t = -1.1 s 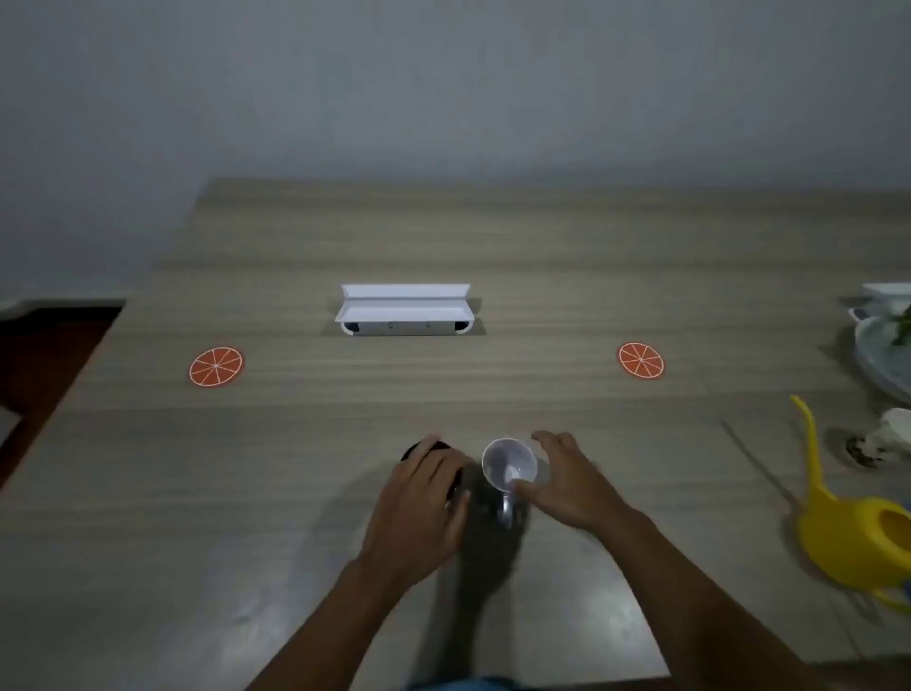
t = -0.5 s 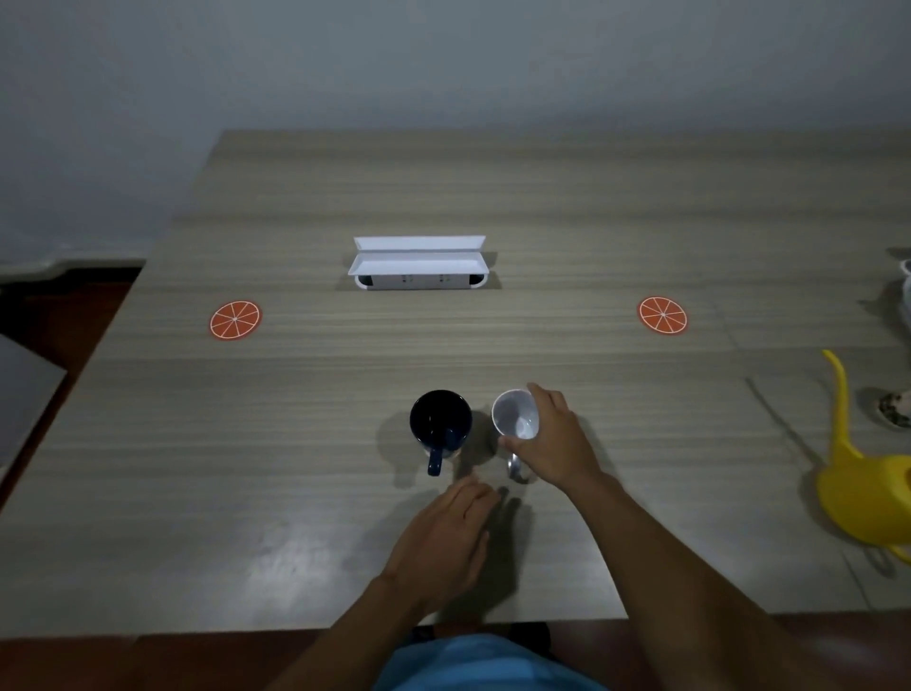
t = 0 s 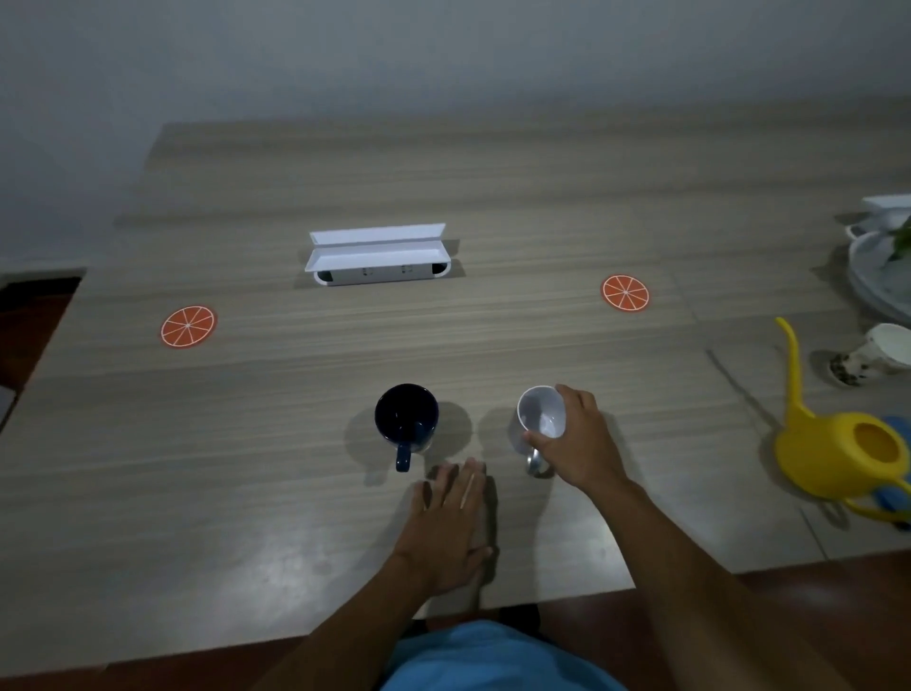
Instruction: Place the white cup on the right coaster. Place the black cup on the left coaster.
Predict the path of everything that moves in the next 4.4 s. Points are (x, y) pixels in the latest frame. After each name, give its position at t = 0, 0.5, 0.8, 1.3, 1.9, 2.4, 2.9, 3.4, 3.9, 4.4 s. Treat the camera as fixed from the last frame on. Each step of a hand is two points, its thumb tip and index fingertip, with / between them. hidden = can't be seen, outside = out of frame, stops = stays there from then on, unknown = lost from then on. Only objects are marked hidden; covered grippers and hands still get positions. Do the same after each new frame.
white cup: (539, 420) (614, 429) (615, 415) (623, 336) (642, 276) (636, 279) stops
left hand: (493, 545)/(479, 467) (538, 490)/(515, 414) (539, 474)/(529, 376) (538, 468)/(522, 370) (532, 464)/(521, 370) (526, 466)/(520, 371) (537, 466)/(520, 372) (540, 467)/(521, 370) (513, 473)/(502, 421) (409, 495)/(397, 477)
right hand: (524, 434)/(554, 388) (602, 437)/(637, 399) (594, 421)/(637, 382) (599, 334)/(643, 307) (626, 269)/(667, 250) (622, 272)/(662, 254) (626, 272)/(658, 256) (634, 317)/(670, 301) (574, 447)/(588, 420) (467, 490)/(492, 433)

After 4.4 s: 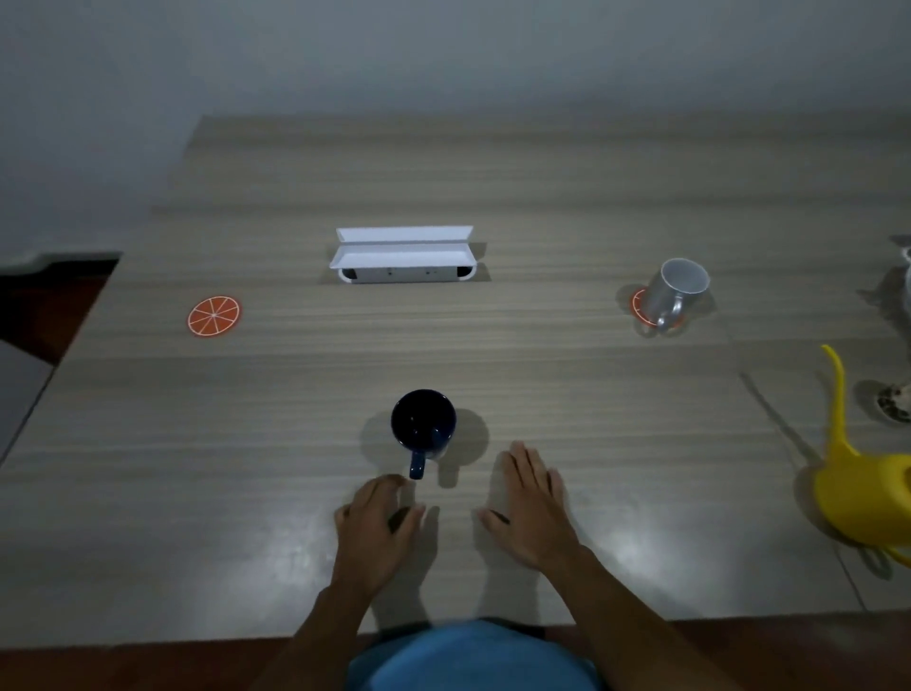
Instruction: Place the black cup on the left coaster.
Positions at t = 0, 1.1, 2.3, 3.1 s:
black cup: (423, 423) (401, 409) (191, 304) (184, 286)
left hand: (420, 504)/(409, 483) (383, 446)/(392, 461) (174, 330)/(191, 333) (169, 311)/(182, 313)
right hand: (479, 503)/(509, 445) (418, 504)/(477, 437) (289, 474)/(333, 408) (291, 474)/(333, 408)

